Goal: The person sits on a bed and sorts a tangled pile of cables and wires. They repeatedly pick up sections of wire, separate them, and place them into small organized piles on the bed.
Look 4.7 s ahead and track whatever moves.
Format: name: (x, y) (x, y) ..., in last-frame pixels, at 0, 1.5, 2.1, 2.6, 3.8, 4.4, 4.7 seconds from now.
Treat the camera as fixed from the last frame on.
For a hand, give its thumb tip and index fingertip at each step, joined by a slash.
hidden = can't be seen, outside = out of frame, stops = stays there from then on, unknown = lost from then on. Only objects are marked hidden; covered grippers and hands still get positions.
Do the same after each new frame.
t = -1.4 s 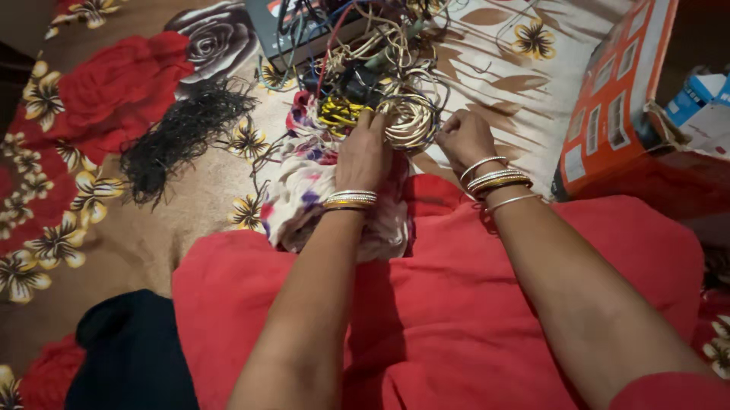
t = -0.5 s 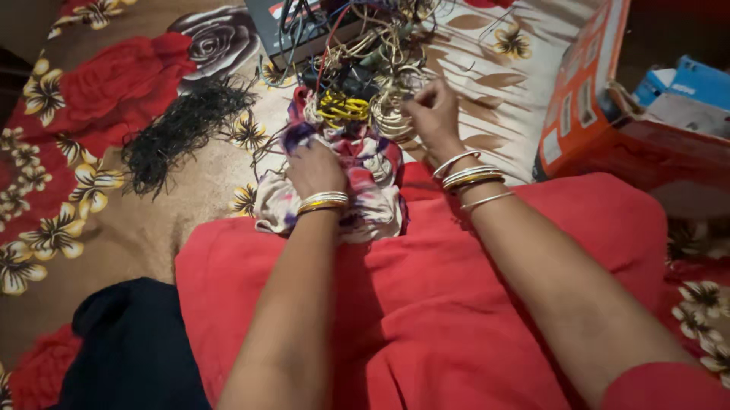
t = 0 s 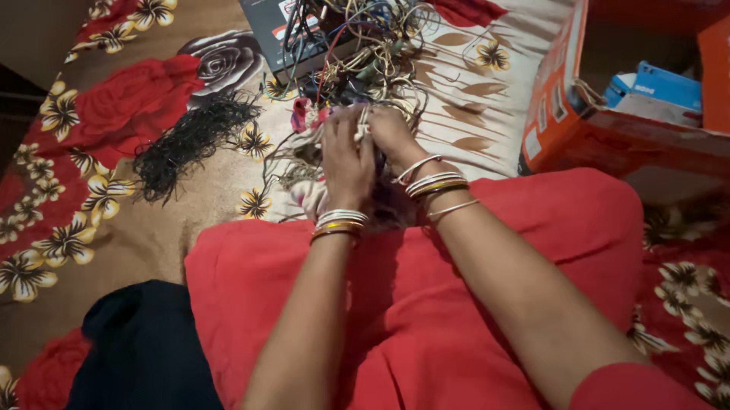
white, pink and purple tie-dye cloth: (351, 173) (364, 179) (372, 188) (366, 184) (378, 212) stops
thin black wire piece: hidden (454, 125) (427, 132) (446, 120) (242, 126) (201, 136) (205, 140)
left hand: (365, 135)/(361, 109) (344, 127)/(326, 122) (361, 148)/(352, 153) (372, 167)/(343, 130) (196, 144)/(196, 136) (174, 161)/(169, 142) (181, 159)/(169, 140)
right hand: (363, 116)/(351, 118) (449, 131)/(450, 130) (428, 128)/(425, 131) (446, 121)/(446, 124) (255, 118)/(260, 118) (221, 138)/(224, 134) (222, 136)/(224, 128)

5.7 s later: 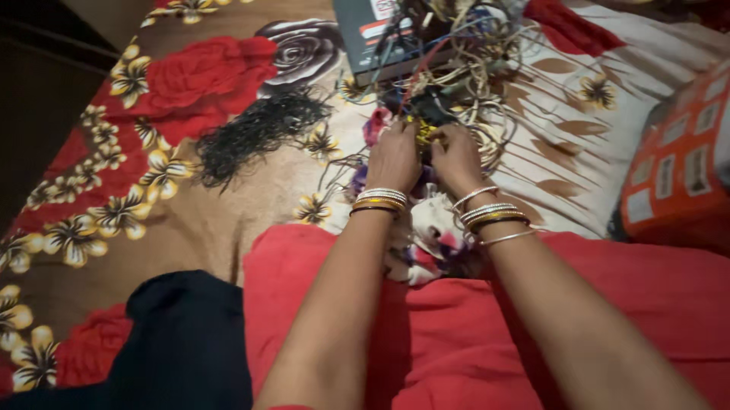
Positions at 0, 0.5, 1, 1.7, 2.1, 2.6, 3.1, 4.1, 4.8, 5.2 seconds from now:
white, pink and purple tie-dye cloth: (424, 225) (424, 225) (424, 225) (429, 215) (423, 208) (445, 196) (437, 198) (437, 198) (427, 196) (447, 190)
thin black wire piece: hidden hidden (462, 143) (520, 116) (538, 124) (486, 177) (482, 174) (474, 168) (476, 172) hidden
left hand: (408, 144)/(413, 125) (430, 137)/(431, 130) (444, 160)/(445, 150) (450, 176)/(447, 164) (409, 191)/(396, 167) (447, 171)/(441, 147) (455, 180)/(449, 148) (447, 142)/(441, 136) (404, 131)/(378, 131) (465, 157)/(452, 146)
right hand: (436, 144)/(436, 136) (462, 152)/(464, 132) (461, 152)/(461, 142) (500, 141)/(498, 140) (499, 152)/(502, 152) (464, 182)/(458, 175) (470, 169)/(465, 166) (481, 170)/(476, 164) (490, 175)/(485, 172) (470, 178)/(464, 176)

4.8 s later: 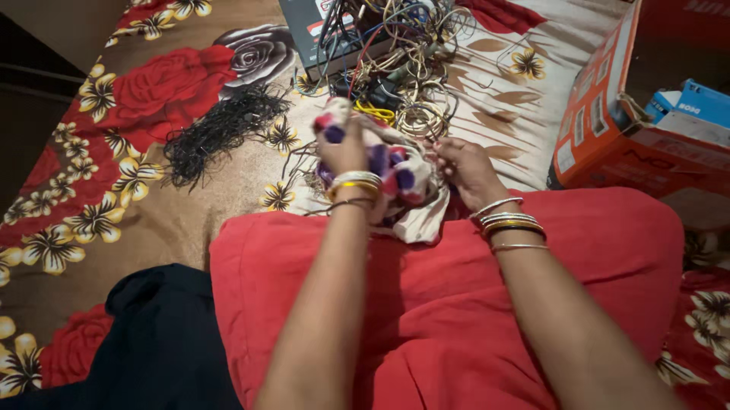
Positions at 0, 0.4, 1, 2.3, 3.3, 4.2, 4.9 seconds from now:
white, pink and purple tie-dye cloth: (388, 177) (403, 167) (401, 169) (379, 165) stops
thin black wire piece: (424, 146) hidden hidden (258, 121) (219, 137) (229, 142) hidden
left hand: (353, 112)/(332, 116) (409, 130)/(397, 122) (427, 119)/(407, 112) (246, 132)/(226, 114) (201, 146)/(168, 137) (199, 143)/(152, 142) (219, 141)/(186, 129)
right hand: (436, 146)/(432, 144) (419, 151)/(413, 150) (434, 98)/(430, 95) (276, 112)/(278, 112) (226, 123)/(228, 124) (235, 131)/(238, 132) (228, 134)/(233, 116)

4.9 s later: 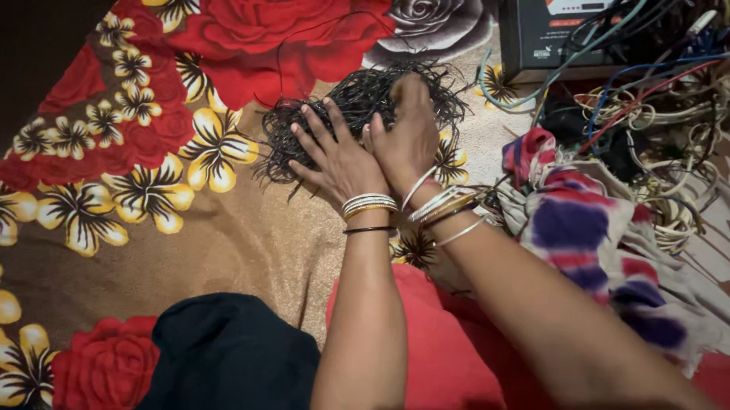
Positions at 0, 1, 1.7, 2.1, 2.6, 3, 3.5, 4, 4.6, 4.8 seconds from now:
white, pink and purple tie-dye cloth: (593, 239) (593, 239) (593, 239) (593, 239) (585, 282) (582, 296) (574, 287) (578, 292) (586, 291) (595, 296)
left hand: (363, 125)/(324, 95) (360, 126)/(317, 101) (365, 127)/(325, 97) (439, 130)/(431, 82) (605, 232)/(595, 191) (616, 271)/(600, 237) (606, 280)/(593, 243) (613, 284)/(600, 261) (624, 266)/(609, 251) (652, 271)/(633, 246)
right hand: (378, 118)/(397, 96) (361, 131)/(360, 91) (368, 132)/(366, 90) (446, 139)/(450, 91) (622, 203)/(637, 175) (627, 257)/(624, 239) (616, 266)/(621, 243) (610, 267)/(620, 236) (635, 236)/(619, 232) (623, 255)/(614, 242)

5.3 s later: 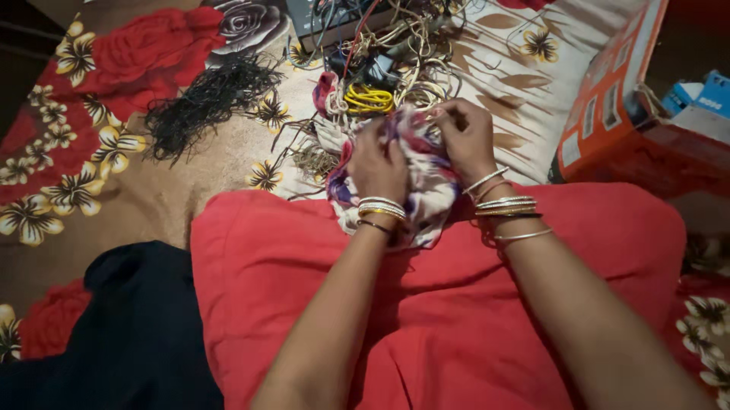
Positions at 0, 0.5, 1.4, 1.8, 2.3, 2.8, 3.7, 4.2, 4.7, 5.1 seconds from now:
white, pink and purple tie-dye cloth: (399, 177) (389, 178) (398, 161) (394, 172) (395, 165) (397, 166) (415, 133) (402, 171) (395, 173) (401, 170)
thin black wire piece: (433, 112) (455, 104) (476, 81) (486, 70) (394, 119) (419, 125) hidden hidden (324, 102) (338, 104)
left hand: (396, 144)/(383, 122) (433, 176)/(417, 121) (415, 124)/(400, 109) (353, 131)/(337, 127) (397, 129)/(395, 112) (370, 136)/(370, 129) (373, 130)/(376, 132) (372, 119)/(371, 113) (322, 102)/(321, 98) (329, 105)/(328, 100)
right hand: (437, 115)/(435, 115) (455, 107)/(457, 107) (418, 135)/(415, 127) (485, 75)/(482, 75) (400, 121)/(401, 123) (432, 122)/(443, 121) (393, 110)/(386, 105) (412, 132)/(411, 126) (421, 114)/(432, 85) (351, 108)/(351, 102)

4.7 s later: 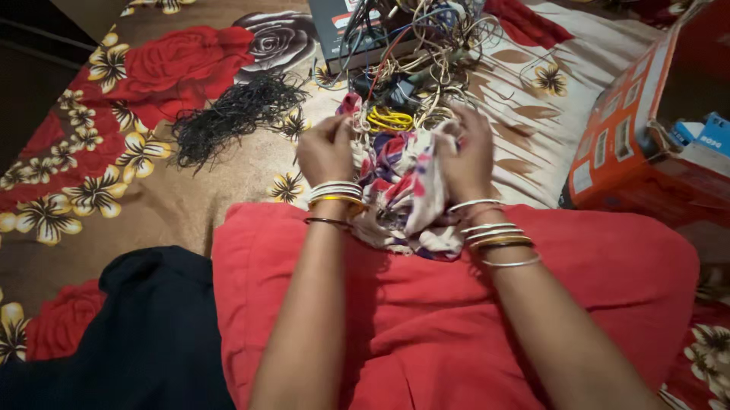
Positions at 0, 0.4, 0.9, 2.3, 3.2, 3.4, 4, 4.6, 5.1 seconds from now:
white, pink and purple tie-dye cloth: (408, 191) (414, 189) (414, 189) (414, 189) (414, 189) (414, 189) (413, 210) stops
thin black wire piece: (348, 121) (362, 123) (300, 116) hidden hidden hidden hidden hidden hidden
left hand: (346, 120)/(344, 117) (353, 123)/(351, 119) (283, 125)/(283, 121) (209, 139)/(203, 129) (253, 122)/(249, 105) (307, 135)/(305, 115) (390, 180)/(392, 146) (392, 192)/(393, 179) (397, 190)/(399, 173)
right hand: (438, 136)/(450, 111) (374, 127)/(374, 122) (313, 120)/(317, 120) (254, 161)/(245, 130) (280, 143)/(270, 107) (328, 145)/(326, 112) (405, 175)/(412, 146) (403, 185)/(418, 188) (424, 167)/(427, 166)

